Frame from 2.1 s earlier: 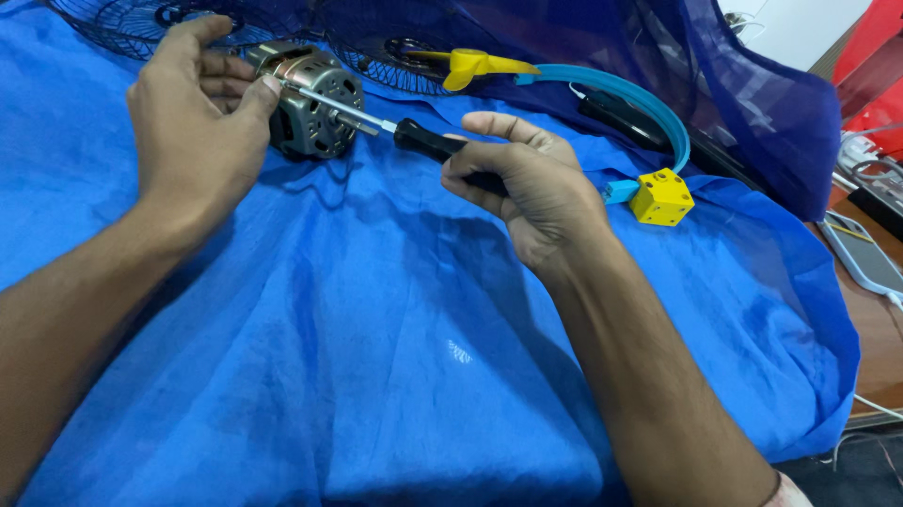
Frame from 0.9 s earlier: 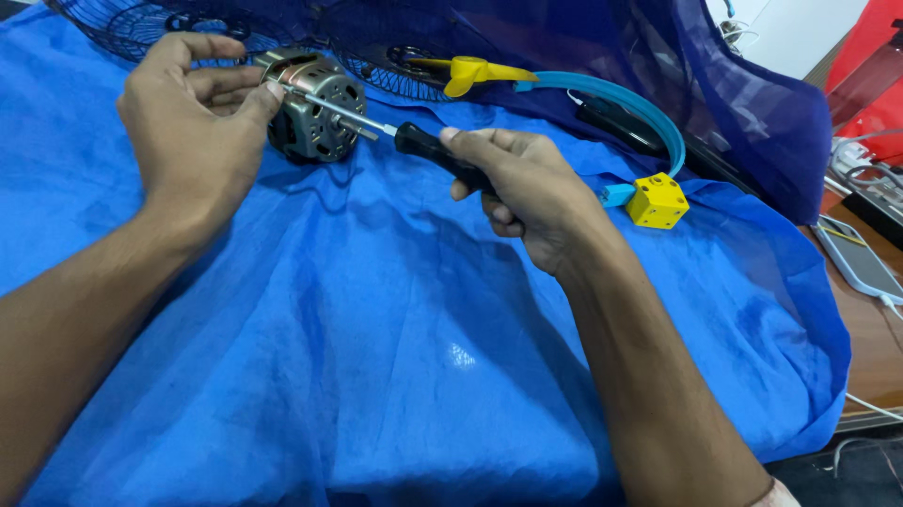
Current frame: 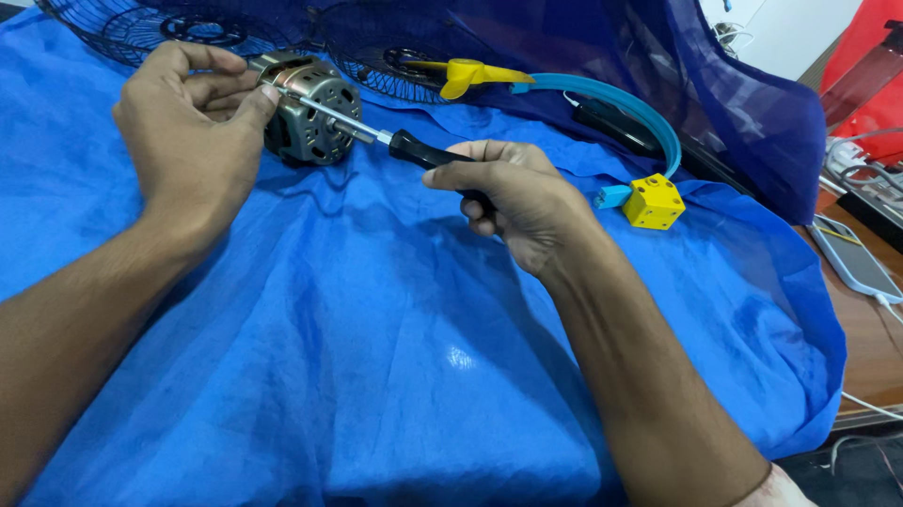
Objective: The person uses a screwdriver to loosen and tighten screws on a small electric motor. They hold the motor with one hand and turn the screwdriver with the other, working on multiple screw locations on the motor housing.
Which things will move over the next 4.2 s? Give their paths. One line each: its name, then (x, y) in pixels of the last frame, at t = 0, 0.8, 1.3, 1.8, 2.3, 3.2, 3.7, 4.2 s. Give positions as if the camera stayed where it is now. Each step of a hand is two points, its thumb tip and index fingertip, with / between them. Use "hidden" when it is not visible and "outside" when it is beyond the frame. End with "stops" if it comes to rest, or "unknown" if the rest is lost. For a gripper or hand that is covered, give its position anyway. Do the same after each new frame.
left hand: (269, 87)/(238, 65) (267, 84)/(236, 69) (272, 84)/(241, 78) (261, 84)/(235, 79) (264, 82)/(238, 79) (267, 81)/(236, 81) stops
right hand: (422, 174)/(438, 175) (423, 166)/(448, 169) (423, 172)/(452, 174) (440, 155)/(452, 182) (422, 179)/(445, 157) (427, 169)/(443, 146) (439, 150)/(450, 177) (426, 147)/(426, 171)

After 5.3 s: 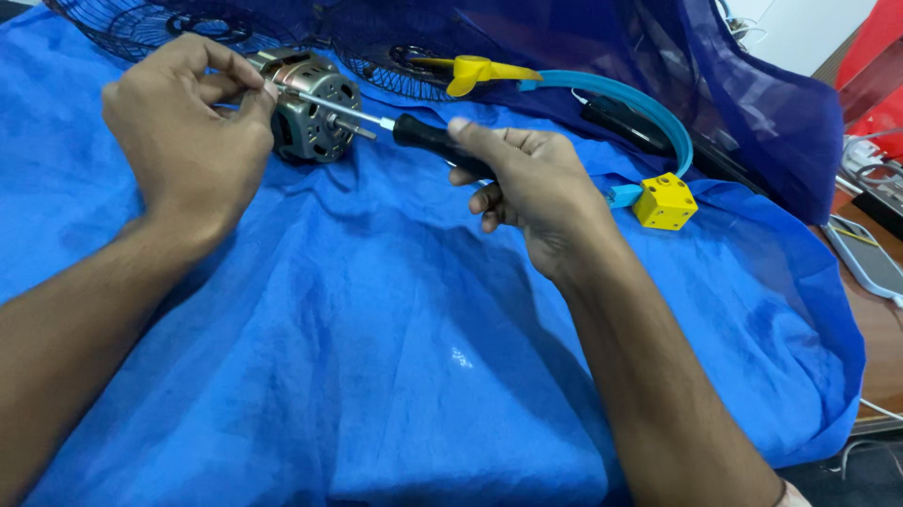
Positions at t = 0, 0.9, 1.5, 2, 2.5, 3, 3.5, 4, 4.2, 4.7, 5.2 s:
black-handled screwdriver: (408, 130) (408, 130) (404, 128) (403, 133) (405, 135) (403, 130) (402, 126) (398, 124) (397, 121) (398, 109) (400, 117)
left hand: (261, 90)/(247, 81) (253, 101)/(230, 114) (250, 98)/(223, 111) (249, 96)/(224, 113) (258, 91)/(213, 82) (263, 85)/(218, 85) (262, 88)/(207, 68) (262, 88)/(247, 66) stops
right hand: (460, 136)/(463, 162) (451, 135)/(461, 164) (456, 117)/(458, 161) (445, 136)/(449, 163) (433, 166)/(447, 152) (439, 159)/(457, 142) (448, 145)/(462, 134) (443, 139)/(458, 127) (451, 115)/(458, 132) (443, 115)/(496, 58) (477, 107)/(485, 123)

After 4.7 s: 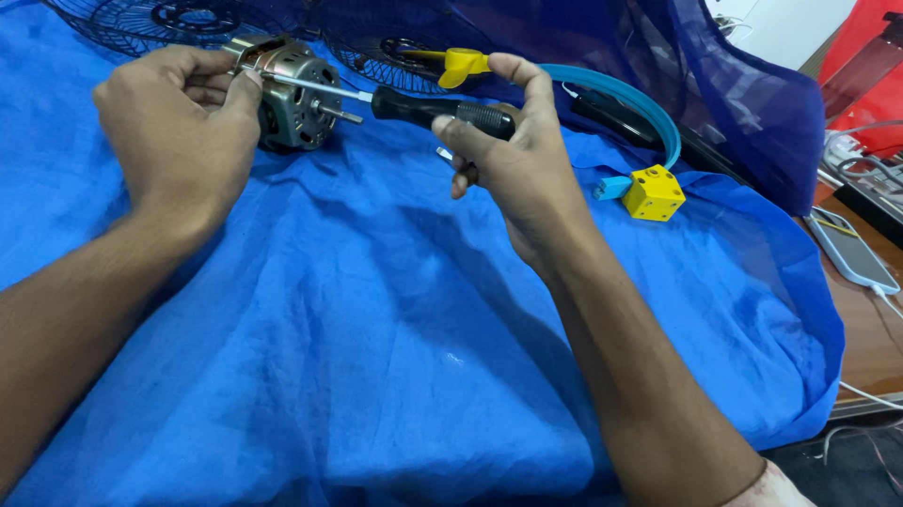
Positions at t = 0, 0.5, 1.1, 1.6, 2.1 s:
left hand: (245, 72)/(234, 61) (249, 70)/(236, 63) (257, 72)/(235, 69) (264, 74)/(243, 77) (259, 74)/(247, 56)
right hand: (431, 109)/(485, 52) (466, 101)/(474, 118) (452, 86)/(511, 63) (474, 90)/(490, 118) (473, 93)/(486, 117)

